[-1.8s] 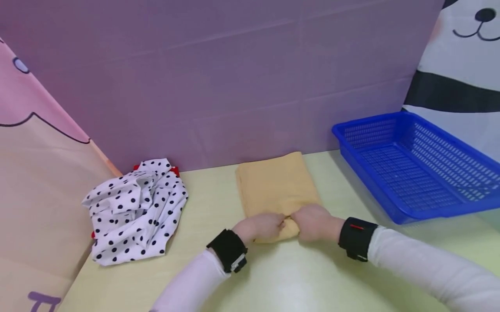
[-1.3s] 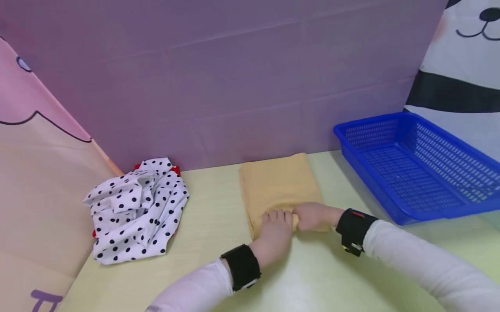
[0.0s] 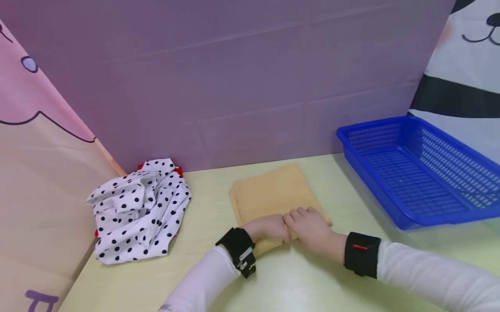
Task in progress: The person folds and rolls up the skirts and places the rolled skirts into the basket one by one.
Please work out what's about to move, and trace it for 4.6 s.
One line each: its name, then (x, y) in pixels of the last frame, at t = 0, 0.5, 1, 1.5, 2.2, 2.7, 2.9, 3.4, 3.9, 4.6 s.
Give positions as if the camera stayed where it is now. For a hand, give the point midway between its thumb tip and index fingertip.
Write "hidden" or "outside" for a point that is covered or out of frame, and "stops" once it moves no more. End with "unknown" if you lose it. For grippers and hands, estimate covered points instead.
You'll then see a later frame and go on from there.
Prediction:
yellow skirt: (277, 199) (274, 202) (284, 202) (285, 204) (281, 208) (281, 209) (283, 210) (286, 210) stops
left hand: (287, 241) (289, 245) (284, 227) (286, 230) (288, 241) (285, 246) (287, 246) (287, 231) (285, 243) (288, 228)
right hand: (295, 224) (297, 228) (300, 235) (304, 240) (303, 236) (298, 228) (302, 235) (300, 241) (299, 229) (302, 238)

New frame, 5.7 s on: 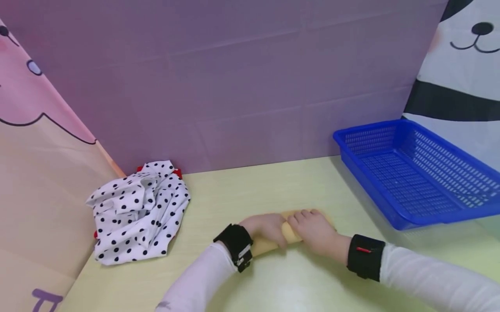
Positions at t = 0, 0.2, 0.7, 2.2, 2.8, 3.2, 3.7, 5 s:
yellow skirt: (288, 231) (287, 231) (292, 233) (293, 232) (293, 236) (291, 236) (291, 235) (311, 246)
left hand: (285, 243) (283, 241) (285, 241) (287, 234) (286, 235) (286, 234) (286, 224) (306, 228)
right hand: (299, 226) (298, 223) (302, 234) (299, 239) (299, 242) (299, 239) (299, 247) (292, 226)

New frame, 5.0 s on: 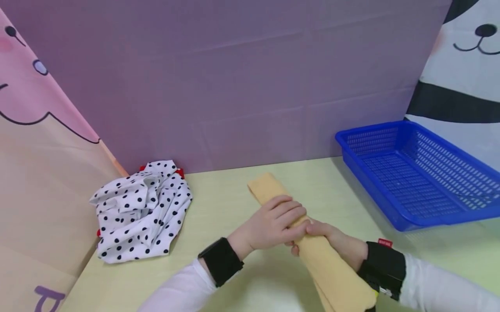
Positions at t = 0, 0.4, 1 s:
yellow skirt: (312, 246) (314, 234) hidden
left hand: (308, 228) (299, 217) unknown
right hand: (293, 225) (300, 200) unknown

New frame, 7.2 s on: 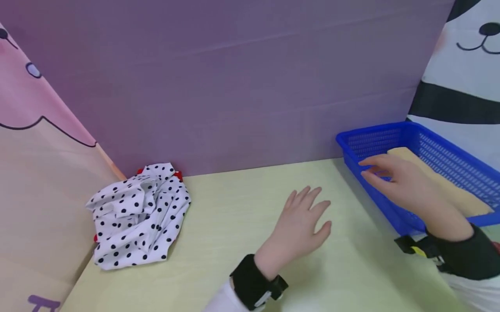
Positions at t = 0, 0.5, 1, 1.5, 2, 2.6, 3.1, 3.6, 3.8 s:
white skirt with black polka dots: (138, 217) (138, 217) (138, 217) (138, 217) (138, 217) (138, 217) (149, 213) (145, 214) (151, 213)
left hand: (330, 211) (287, 221) (263, 217) (261, 242) (262, 254) (214, 207) (134, 188) (124, 196) (141, 196)
right hand: (361, 171) (352, 189) (320, 212) (314, 245) (317, 251) (303, 240) (272, 226) (227, 219) (208, 211)

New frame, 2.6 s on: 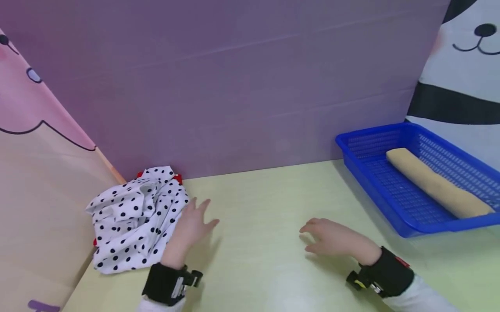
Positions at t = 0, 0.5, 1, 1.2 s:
white skirt with black polka dots: (138, 220) (149, 216) (144, 217) (150, 215)
left hand: (214, 210) (133, 191) (123, 199) (141, 199)
right hand: (304, 242) (272, 228) (227, 222) (208, 213)

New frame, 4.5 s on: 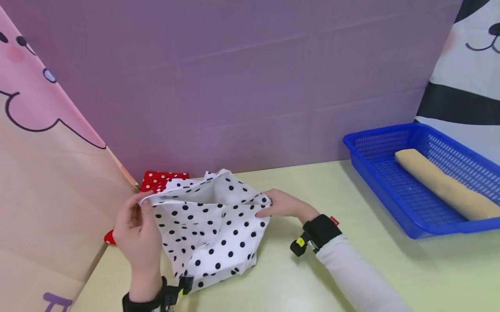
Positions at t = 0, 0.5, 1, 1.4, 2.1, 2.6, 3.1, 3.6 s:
white skirt with black polka dots: (211, 227) (241, 222) (257, 222) (256, 222) (267, 223) (267, 224) (272, 227) (275, 217)
left hand: (151, 194) (183, 196) (191, 200) (188, 199) (242, 221) (245, 213) (272, 227) (262, 228)
right hand: (257, 213) (292, 192) (316, 194) (324, 199) (318, 197) (307, 208) (280, 211) (290, 159)

